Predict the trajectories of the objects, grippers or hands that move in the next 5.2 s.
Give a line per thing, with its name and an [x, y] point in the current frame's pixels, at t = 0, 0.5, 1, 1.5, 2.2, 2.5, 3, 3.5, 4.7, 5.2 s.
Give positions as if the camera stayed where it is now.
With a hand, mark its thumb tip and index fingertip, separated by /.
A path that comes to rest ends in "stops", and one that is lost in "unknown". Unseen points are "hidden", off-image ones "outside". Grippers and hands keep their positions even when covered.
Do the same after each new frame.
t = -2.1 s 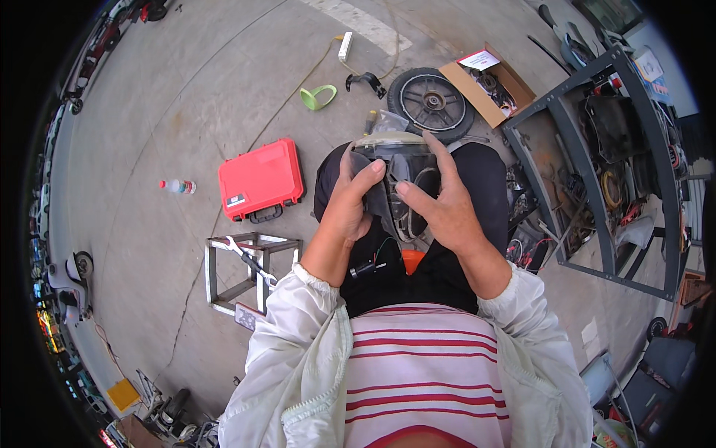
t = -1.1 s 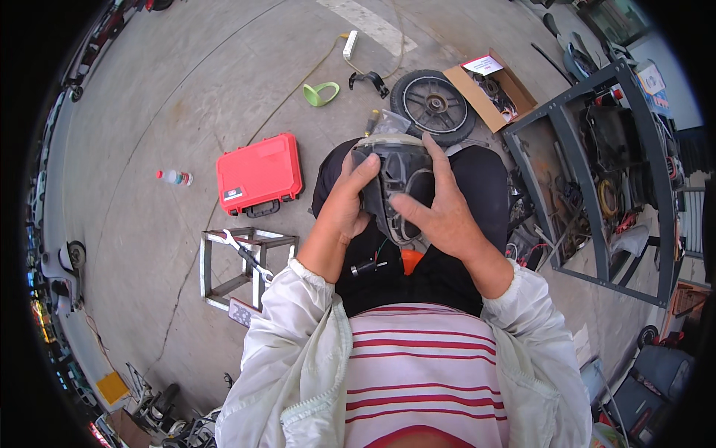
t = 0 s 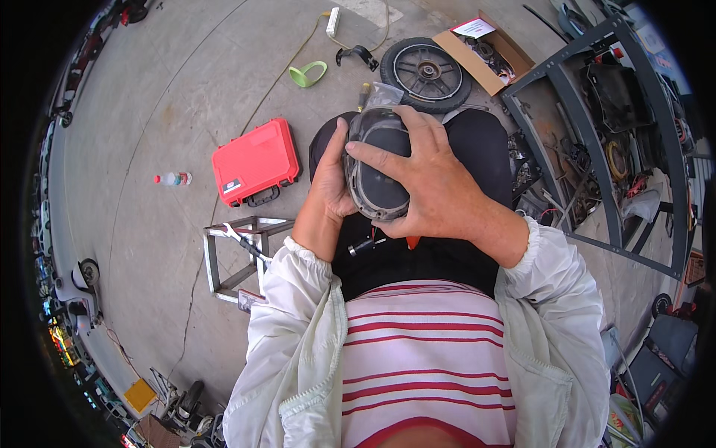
black headlight housing: [379, 165] [396, 134] [392, 156] [392, 151] [398, 182] [397, 185] [393, 187] [385, 189] [402, 144] [413, 144]
left hand: [335, 117]/[387, 124] [357, 139]/[368, 125] [355, 151]/[361, 118] [359, 131]/[347, 111] [324, 136]/[354, 123] [314, 134]/[353, 129] [304, 131]/[351, 132] [330, 128]/[366, 140] [341, 120]/[358, 111] [356, 128]/[365, 108]
right hand: [388, 210]/[355, 146] [375, 183]/[382, 110] [410, 185]/[429, 101] [399, 207]/[447, 106] [426, 225]/[435, 153] [436, 206]/[437, 152] [440, 179]/[430, 150] [406, 214]/[404, 146] [444, 105]/[407, 112] [470, 98]/[425, 98]

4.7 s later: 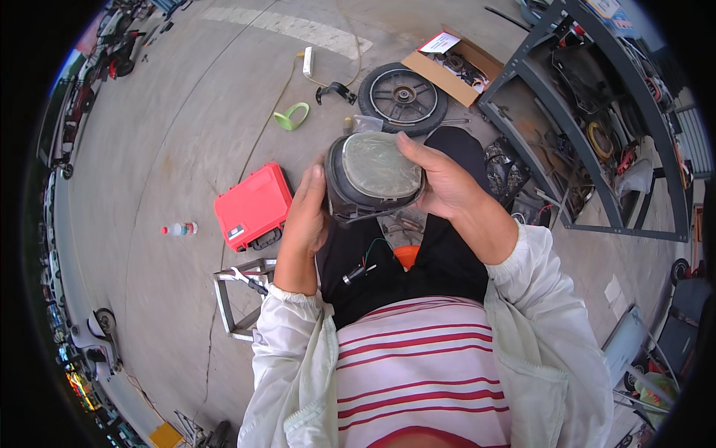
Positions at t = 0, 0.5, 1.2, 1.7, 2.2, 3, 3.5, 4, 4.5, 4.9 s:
black headlight housing: [375, 176] [382, 175] [389, 149] [389, 158] [386, 179] [390, 203] [391, 207] [387, 213] [389, 221] [389, 212]
left hand: [316, 163]/[334, 151] [327, 170]/[337, 149] [335, 164]/[356, 155] [357, 162]/[336, 137] [379, 185]/[336, 140] [391, 211]/[356, 161] [388, 200]/[355, 161] [382, 188]/[356, 170] [393, 214]/[367, 171] [403, 267]/[352, 176]
right hand: [404, 133]/[373, 146] [426, 121]/[387, 130] [446, 107]/[410, 106] [463, 130]/[400, 127] [445, 199]/[402, 139] [405, 227]/[405, 167] [414, 201]/[397, 179] [399, 198]/[396, 162] [396, 198]/[386, 174] [397, 206]/[397, 159]

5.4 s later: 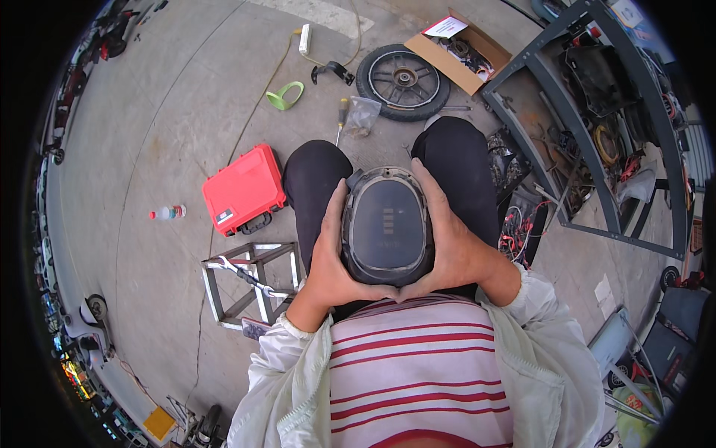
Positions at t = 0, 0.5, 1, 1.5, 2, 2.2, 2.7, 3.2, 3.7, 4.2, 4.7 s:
black headlight housing: [387, 225] [395, 216] [406, 208] [397, 220] [392, 227] [389, 228] [350, 161] [266, 111] [275, 73] [247, 112] [260, 132]
small black cylindrical switch with wires: [341, 277] [341, 277] [341, 277] [341, 277] [341, 277] [341, 277] [341, 277] [333, 281] [387, 191] [414, 172] [421, 170]
left hand: [398, 298]/[338, 181] [407, 284]/[347, 173] [396, 281]/[366, 175] [374, 226]/[352, 148] [393, 200]/[389, 175] [389, 203]/[386, 176] [308, 143]/[311, 116] [205, 119]/[223, 106] [224, 83]/[238, 78] [205, 120]/[216, 118] [214, 123]/[230, 119]
right hand: [401, 301]/[418, 164] [409, 278]/[418, 158] [420, 280]/[438, 145] [411, 280]/[415, 165] [411, 281]/[407, 170] [407, 282]/[405, 170] [409, 201]/[408, 101] [353, 278]/[348, 271] [392, 201]/[396, 189] [412, 174]/[417, 167] [392, 163]/[397, 163]

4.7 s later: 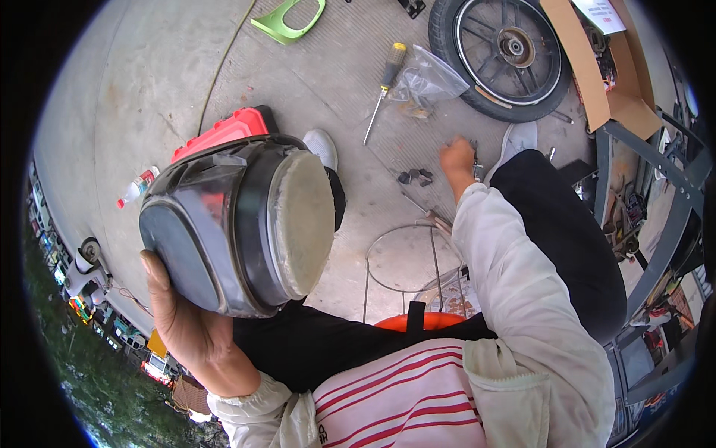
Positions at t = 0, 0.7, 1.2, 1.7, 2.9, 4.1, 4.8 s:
black headlight housing: [237, 224] [419, 370] [430, 381] [424, 382] [427, 369] [238, 273] [482, 339]
yellow and gray screwdriver: [385, 86] [385, 86] [385, 86] [385, 86] [385, 86] [383, 93] outside
left hand: [140, 261]/[162, 212] [398, 378]/[380, 339] [431, 387]/[424, 364] [430, 385]/[423, 373] [419, 371]/[412, 342] [156, 282]/[159, 220] [472, 346]/[479, 287]
right hand: [442, 145]/[449, 144] [475, 387]/[470, 382] [441, 403]/[439, 399] [439, 394]/[441, 387] [419, 387]/[426, 380] [392, 66]/[388, 63] [535, 432]/[555, 440]

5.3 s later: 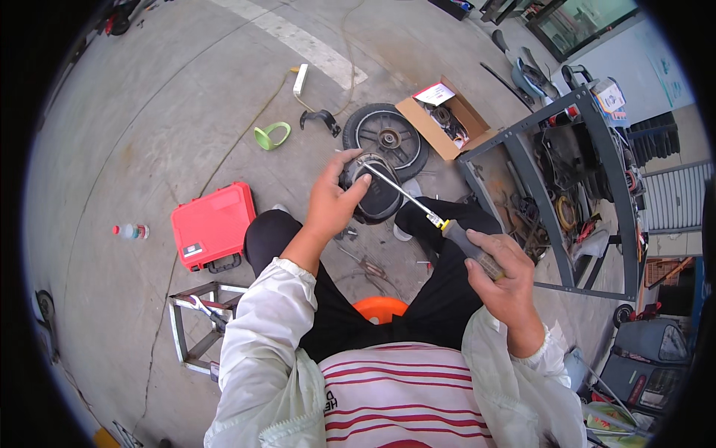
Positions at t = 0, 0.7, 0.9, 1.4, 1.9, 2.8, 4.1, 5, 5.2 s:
black headlight housing: [371, 188] [367, 187] [367, 186] [356, 182] [351, 182] [413, 171] [399, 149] [390, 149] [391, 149]
yellow and gray screwdriver: [445, 225] [443, 226] [442, 225] [436, 223] [425, 220] [477, 218] [465, 203] [461, 197] [458, 201]
left hand: [368, 178]/[360, 154] [364, 179]/[356, 152] [363, 179]/[354, 153] [356, 176]/[345, 148] [347, 173]/[337, 147] [415, 166]/[410, 140] [396, 145]/[387, 121] [388, 143]/[380, 117] [389, 143]/[378, 117]
right hand: [471, 265]/[473, 234] [475, 268]/[467, 239] [479, 269]/[463, 245] [464, 259]/[470, 235] [463, 254]/[460, 241] [500, 255]/[510, 243] [507, 231]/[488, 229] [486, 236]/[500, 218] [491, 235]/[486, 224]

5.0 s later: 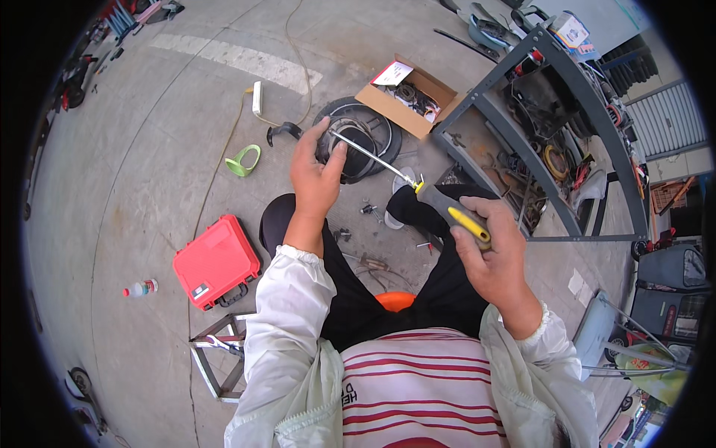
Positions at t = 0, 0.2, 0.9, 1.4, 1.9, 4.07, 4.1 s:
black headlight housing: [346, 151] [345, 151] [341, 147] [339, 148] [335, 149] [330, 154] [329, 154]
yellow and gray screwdriver: [420, 188] [420, 190] [412, 191] [411, 198] [410, 190] [383, 202] [383, 202]
left hand: [341, 145]/[326, 122] [342, 146]/[324, 123] [338, 148]/[318, 126] [336, 149]/[316, 126] [334, 150]/[314, 129] [332, 161]/[313, 134] [332, 161]/[313, 135]
right hand: [457, 222]/[468, 199] [463, 219]/[459, 205] [467, 205]/[443, 215] [446, 223]/[434, 221] [444, 224]/[453, 199] [418, 241]/[401, 202] [415, 242]/[400, 200]

